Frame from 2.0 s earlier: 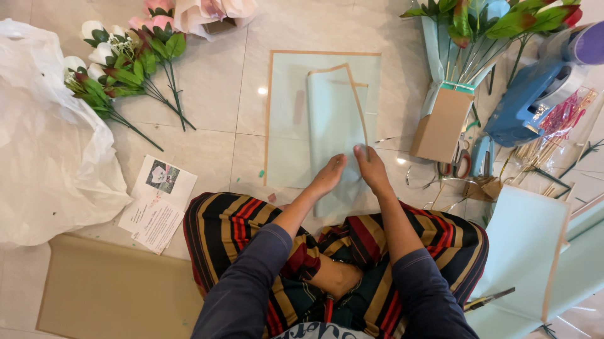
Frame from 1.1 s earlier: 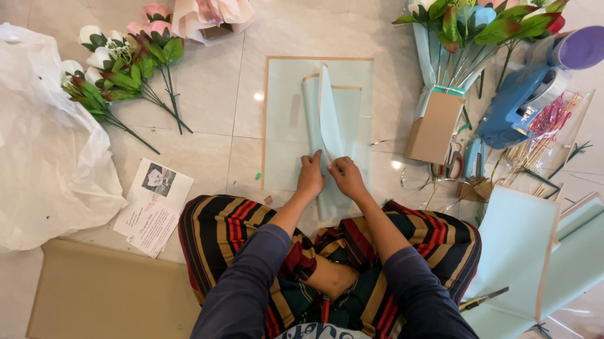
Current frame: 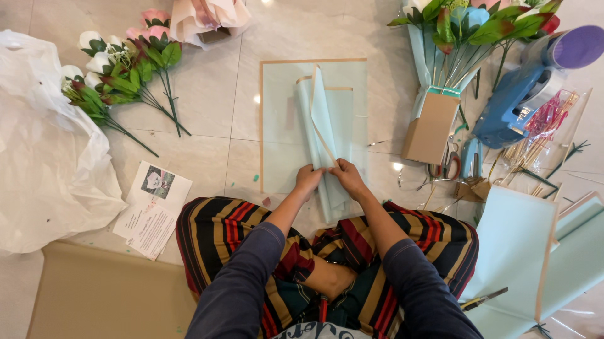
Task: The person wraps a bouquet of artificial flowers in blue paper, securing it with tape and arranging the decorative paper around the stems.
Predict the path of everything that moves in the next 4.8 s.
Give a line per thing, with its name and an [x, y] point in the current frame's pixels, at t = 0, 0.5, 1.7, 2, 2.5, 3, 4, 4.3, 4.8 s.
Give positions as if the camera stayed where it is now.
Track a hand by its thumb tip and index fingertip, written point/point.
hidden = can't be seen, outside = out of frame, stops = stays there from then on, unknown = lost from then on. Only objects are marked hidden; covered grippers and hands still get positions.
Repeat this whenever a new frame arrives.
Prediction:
left hand: [329, 172]/[324, 175] [323, 170]/[321, 172] [298, 159]/[294, 166] [334, 164]/[330, 173] [340, 165]/[337, 174] [338, 171]/[341, 169] [320, 173]/[313, 173] [324, 171]/[306, 167] [326, 177]/[320, 176]
right hand: [328, 172]/[331, 174] [325, 168]/[329, 164] [322, 191]/[331, 159] [335, 165]/[334, 158] [343, 154]/[342, 154] [340, 159]/[344, 150] [332, 170]/[335, 152] [332, 170]/[335, 153] [331, 171]/[329, 153]

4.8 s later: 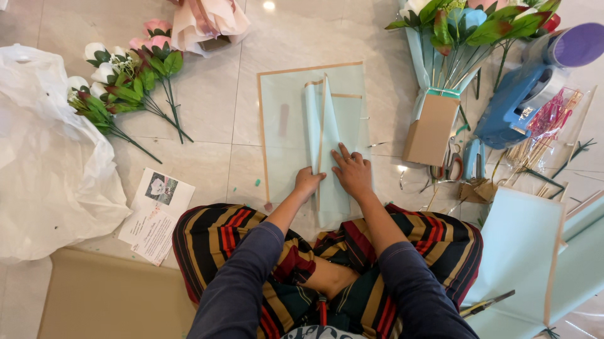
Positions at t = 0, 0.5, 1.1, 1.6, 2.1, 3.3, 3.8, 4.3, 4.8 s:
pleated light blue wrapping paper sheet: [327, 143] [319, 142] [301, 130] [294, 131] [284, 120] [282, 118] [280, 117] [284, 113] [272, 105]
artificial rose bouquet with cardboard base: [450, 68] [450, 68] [454, 50] [431, 54] [337, 130] [325, 127] [324, 125] [330, 124] [331, 118]
left hand: [330, 178]/[324, 177] [320, 171]/[314, 168] [303, 154]/[297, 153] [301, 153]/[295, 153] [304, 151]/[297, 152] [310, 158]/[309, 162] [308, 153]/[308, 157] [318, 159]/[317, 155] [327, 163]/[320, 153]
right hand: [334, 172]/[332, 154] [349, 157]/[356, 139] [432, 101]/[446, 111] [408, 123]/[440, 118] [332, 187]/[348, 177] [322, 179]/[340, 172] [327, 176]/[339, 169] [330, 172]/[342, 167] [329, 178]/[343, 163]

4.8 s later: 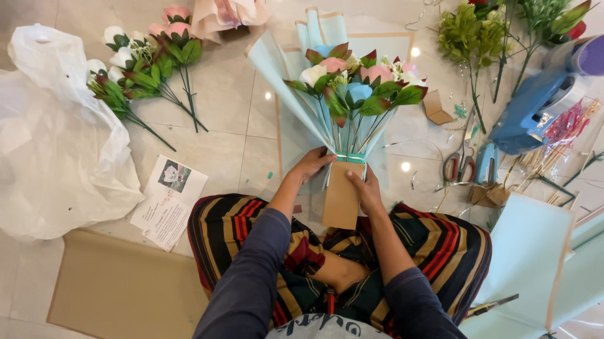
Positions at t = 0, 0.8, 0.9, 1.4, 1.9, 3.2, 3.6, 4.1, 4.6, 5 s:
pleated light blue wrapping paper sheet: [293, 99] [273, 107] [288, 111] [274, 108] [295, 158] [277, 132] [259, 79] [270, 112] [263, 138] [245, 126]
artificial rose bouquet with cardboard base: [351, 115] [348, 112] [360, 116] [378, 120] [401, 130] [398, 131] [396, 130] [386, 132] [376, 135] [365, 130]
left hand: [344, 160]/[335, 149] [350, 179]/[336, 152] [354, 185]/[338, 158] [357, 205]/[347, 169] [358, 224]/[356, 198] [354, 218]/[360, 197] [354, 218]/[356, 191] [344, 208]/[346, 183] [354, 223]/[346, 210] [352, 211]/[349, 196]
right hand: [346, 174]/[359, 161] [340, 196]/[350, 171] [349, 202]/[360, 185] [250, 175]/[276, 144] [251, 150]/[283, 150] [243, 60]/[209, 30] [207, 161]/[218, 141] [181, 226]/[185, 207] [355, 219]/[377, 192] [340, 203]/[373, 181]

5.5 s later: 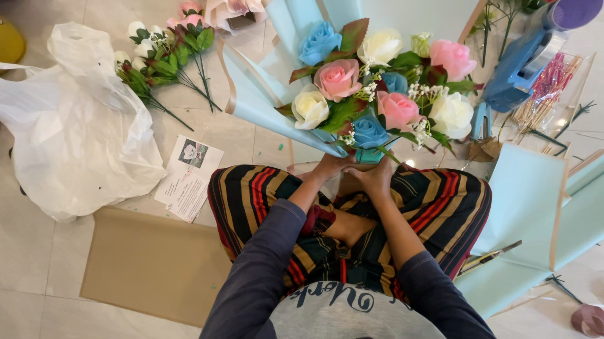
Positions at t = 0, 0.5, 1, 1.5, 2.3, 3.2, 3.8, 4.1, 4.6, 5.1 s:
pleated light blue wrapping paper sheet: [264, 99] [270, 100] [263, 107] [262, 110] [264, 116] [270, 104] [274, 93] [229, 94] [209, 99] [131, 126]
artificial rose bouquet with cardboard base: [376, 94] [381, 95] [379, 103] [384, 101] [383, 105] [385, 99] [382, 83] [347, 60] [332, 54] [261, 55]
left hand: [366, 157]/[358, 160] [366, 178]/[367, 158] [368, 172]/[365, 164] [371, 175]/[367, 159] [383, 179]/[362, 168] [375, 176]/[373, 171] [373, 168]/[362, 160] [354, 151]/[341, 125] [351, 146]/[339, 128] [320, 127]/[306, 111]
right hand: [344, 171]/[391, 146] [349, 168]/[385, 149] [349, 172]/[381, 149] [356, 172]/[383, 148] [361, 175]/[382, 155] [355, 172]/[385, 148] [367, 178]/[397, 142] [378, 173]/[405, 139] [371, 168]/[397, 139] [365, 170]/[380, 154]

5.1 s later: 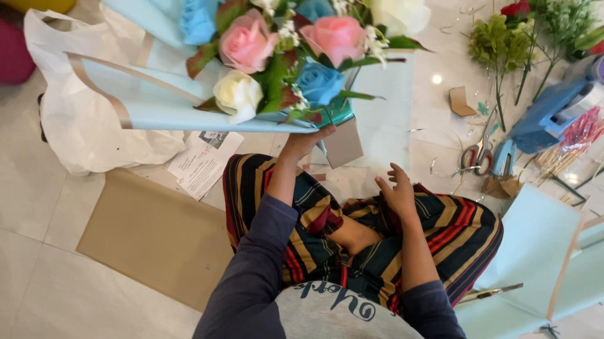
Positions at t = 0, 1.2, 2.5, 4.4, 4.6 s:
pleated light blue wrapping paper sheet: [165, 96] [239, 96] [249, 101] hidden hidden
artificial rose bouquet with cardboard base: [302, 52] [349, 53] [313, 73] [340, 75] [349, 76]
left hand: [345, 132]/[333, 114] [362, 136]/[357, 130] [362, 128]/[342, 120] [359, 143]/[329, 125] unknown
right hand: [377, 183]/[395, 170] [558, 132]/[569, 133] [359, 157]/[362, 138] [564, 140]/[579, 148] [574, 136]/[575, 145]

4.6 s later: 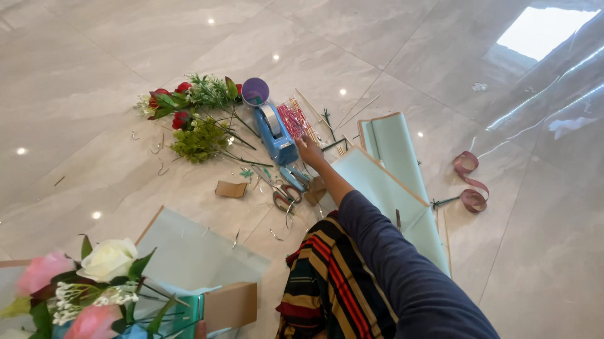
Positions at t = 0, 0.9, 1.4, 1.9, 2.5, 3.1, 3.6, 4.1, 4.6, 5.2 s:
artificial rose bouquet with cardboard base: [121, 320] [154, 276] outside outside outside outside outside outside outside outside
right hand: [289, 138]/[298, 135] [277, 151]/[283, 153] [302, 138]/[299, 133] [230, 253]/[214, 262] outside outside outside outside outside outside

